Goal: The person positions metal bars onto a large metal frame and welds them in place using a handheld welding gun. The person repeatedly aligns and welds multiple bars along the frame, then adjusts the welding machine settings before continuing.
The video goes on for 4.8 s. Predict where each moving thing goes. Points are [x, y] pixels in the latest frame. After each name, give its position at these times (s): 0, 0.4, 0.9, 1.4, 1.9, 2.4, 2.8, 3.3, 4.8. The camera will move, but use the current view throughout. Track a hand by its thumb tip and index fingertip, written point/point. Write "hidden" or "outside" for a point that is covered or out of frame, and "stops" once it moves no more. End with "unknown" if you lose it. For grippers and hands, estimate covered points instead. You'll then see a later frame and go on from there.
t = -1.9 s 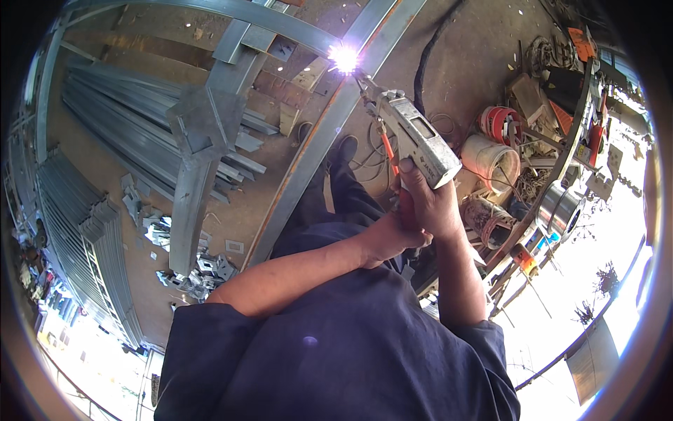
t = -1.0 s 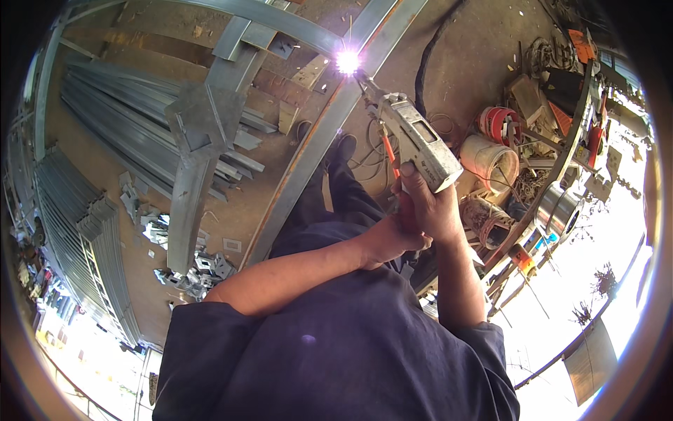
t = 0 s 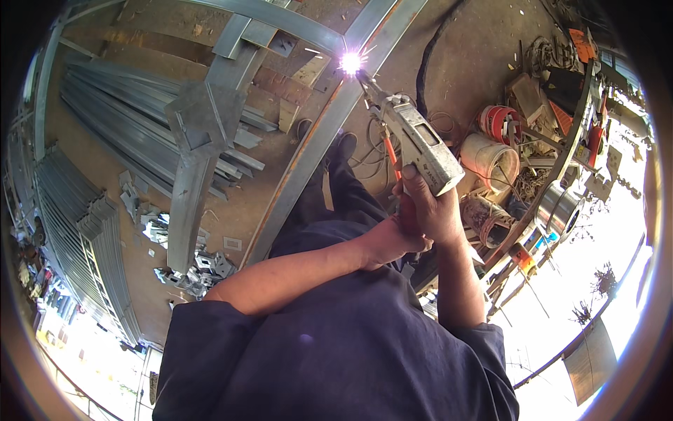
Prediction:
handheld welding gun: [421, 145] [423, 148] [421, 144] [420, 145] [419, 144] [419, 143] [438, 153] [502, 169] [343, 6]
left hand: [428, 247]/[431, 235] [427, 246]/[430, 237] [427, 245]/[430, 235] [427, 245]/[430, 235] [427, 243]/[430, 234] [427, 242]/[428, 233] [433, 249]/[438, 232] [446, 217]/[448, 180] [249, 65]/[232, 43]
right hand: [405, 166]/[404, 155] [406, 171]/[407, 158] [404, 169]/[403, 154] [403, 169]/[403, 155] [405, 167]/[403, 154] [403, 165]/[400, 154] [422, 180]/[423, 163] [476, 191]/[482, 171] [340, 28]/[332, 1]

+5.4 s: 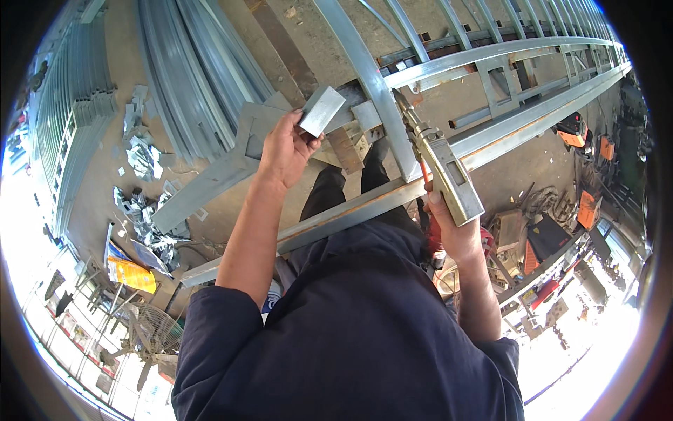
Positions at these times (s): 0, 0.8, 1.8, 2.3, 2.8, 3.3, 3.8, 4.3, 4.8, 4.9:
handheld welding gun: [447, 174] [447, 177] [446, 180] [433, 168] [430, 162] [446, 171] [438, 170] [439, 170] [444, 173] [446, 175]
short square metal tube: [322, 111] [335, 102] [339, 101] [344, 100] [347, 100] [324, 93] [346, 101] [340, 104] [308, 132] [308, 132]
left hand: [295, 111]/[311, 109] [335, 104]/[324, 95] [342, 114]/[327, 89] [345, 118]/[341, 87] [340, 118]/[339, 90] [322, 108]/[310, 84] [340, 117]/[337, 90] [330, 121]/[325, 93] [345, 101]/[332, 74] [352, 105]/[340, 85]
right hand: [432, 193]/[436, 176] [432, 195]/[436, 178] [427, 203]/[441, 172] [413, 189]/[430, 153] [413, 183]/[428, 148] [428, 188]/[437, 166] [419, 192]/[432, 160] [421, 186]/[428, 168] [427, 191]/[432, 173] [428, 193]/[434, 175]

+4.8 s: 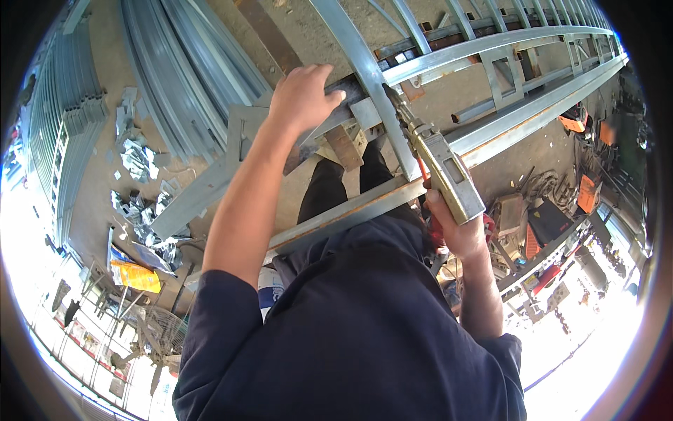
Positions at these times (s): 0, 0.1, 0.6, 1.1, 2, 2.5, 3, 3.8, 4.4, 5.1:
handheld welding gun: [448, 174] [450, 175] [454, 171] [453, 171] [453, 167] [449, 173] [441, 176] [445, 181] [438, 165] [434, 156]
short square metal tube: [305, 133] [305, 133] [305, 133] [305, 133] [306, 124] [341, 99] [342, 97] [340, 92] [346, 95] [350, 95]
left hand: [342, 96]/[326, 67] [349, 100]/[335, 78] [350, 86]/[343, 73] [336, 92]/[326, 75] [308, 132]/[294, 105] [336, 113]/[337, 81] [334, 115]/[332, 81] [333, 112]/[331, 79] [339, 114]/[338, 80] [341, 114]/[339, 82]
right hand: [430, 192]/[436, 173] [432, 195]/[437, 175] [439, 188]/[441, 173] [438, 191]/[440, 173] [438, 183]/[438, 173] [430, 195]/[446, 157] [421, 200]/[435, 157] [426, 205]/[439, 166] [418, 188]/[433, 148] [413, 178]/[430, 136]

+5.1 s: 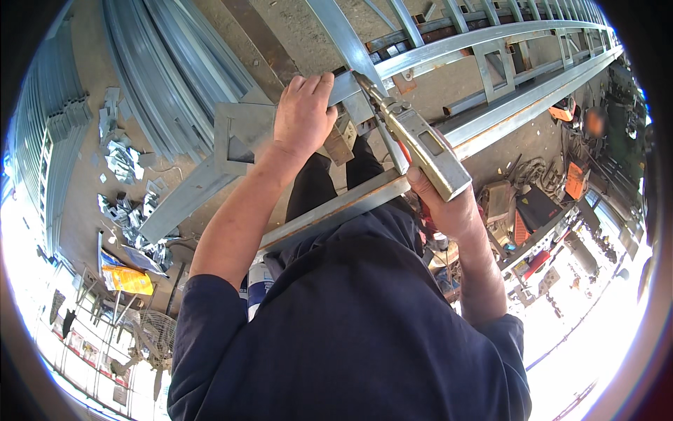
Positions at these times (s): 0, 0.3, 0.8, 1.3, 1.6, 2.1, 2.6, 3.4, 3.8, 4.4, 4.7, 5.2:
handheld welding gun: [428, 151] [427, 152] [425, 154] [428, 156] [429, 159] [430, 163] [432, 168] [435, 173] [457, 179] [613, 60] outside [332, 6]
left hand: [331, 108]/[328, 75] [331, 107]/[329, 75] [331, 109]/[326, 78] [330, 106]/[328, 73] [328, 105]/[328, 73] [327, 106]/[327, 76] [329, 105]/[328, 76] [329, 104]/[329, 74] [327, 107]/[322, 69] [472, 262]/[492, 239] [555, 305]/[556, 289] unknown
right hand: [408, 173]/[424, 130] [407, 174]/[424, 130] [406, 176]/[423, 129] [409, 179]/[425, 134] [410, 180]/[426, 135] [412, 185]/[427, 142] [413, 189]/[429, 146] [415, 199]/[428, 157] [433, 206]/[445, 167] unknown

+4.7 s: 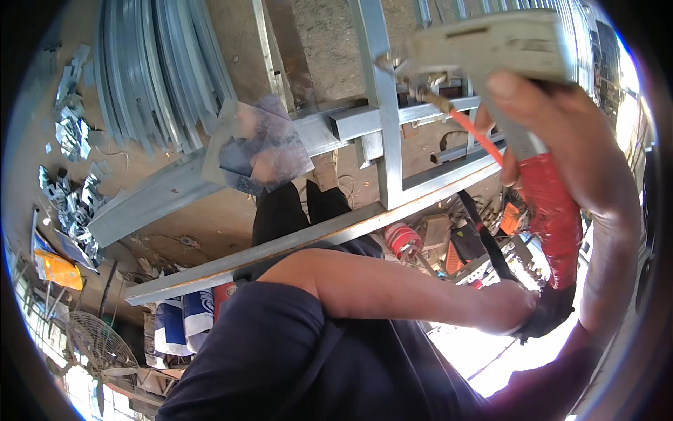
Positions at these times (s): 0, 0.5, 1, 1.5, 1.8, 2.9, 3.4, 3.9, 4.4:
handheld welding gun: [489, 63] [419, 60] [410, 67] [411, 69] [414, 70] [416, 66] [423, 66] [435, 71] [485, 50]
left hand: [510, 324]/[510, 313] [591, 332]/[596, 342] [587, 323]/[589, 322] [584, 319]/[594, 308] [580, 320]/[595, 309] [590, 319]/[612, 309] [587, 313]/[609, 306] [577, 329]/[593, 327] [528, 307]/[530, 297]
right hand: [500, 72]/[480, 91] [392, 77]/[429, 108] [378, 79]/[414, 102] [374, 79]/[410, 102] [376, 80]/[412, 100] [377, 79]/[418, 104] [383, 80]/[420, 102] [390, 85]/[430, 109] [451, 59]/[456, 70]

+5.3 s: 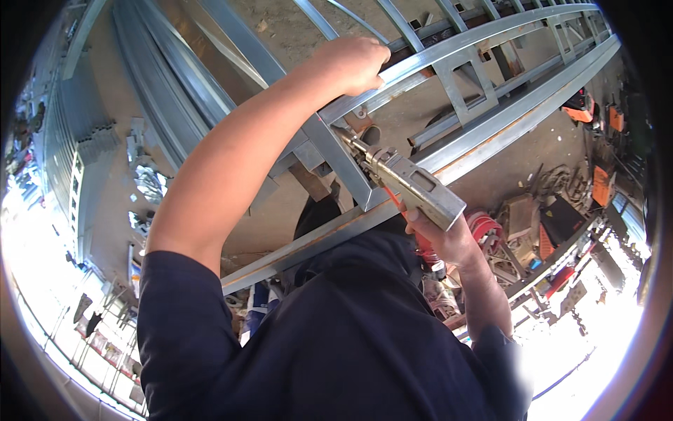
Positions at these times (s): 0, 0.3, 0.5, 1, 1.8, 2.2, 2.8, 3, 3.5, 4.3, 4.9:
handheld welding gun: [415, 186] [413, 173] [407, 167] [406, 167] [404, 167] [405, 170] [408, 174] [408, 175] [411, 178] [445, 196] [583, 250]
left hand: [377, 81]/[378, 63] [368, 86]/[372, 71] [368, 86]/[372, 71] [367, 87]/[372, 70] [367, 84]/[376, 69] [367, 87]/[376, 70] [369, 86]/[377, 70] [368, 86]/[376, 70] [369, 86]/[376, 70] [313, 93]/[287, 118] [385, 210]/[387, 196]
right hand: [407, 212]/[405, 186] [406, 196]/[401, 164] [401, 187]/[392, 162] unknown

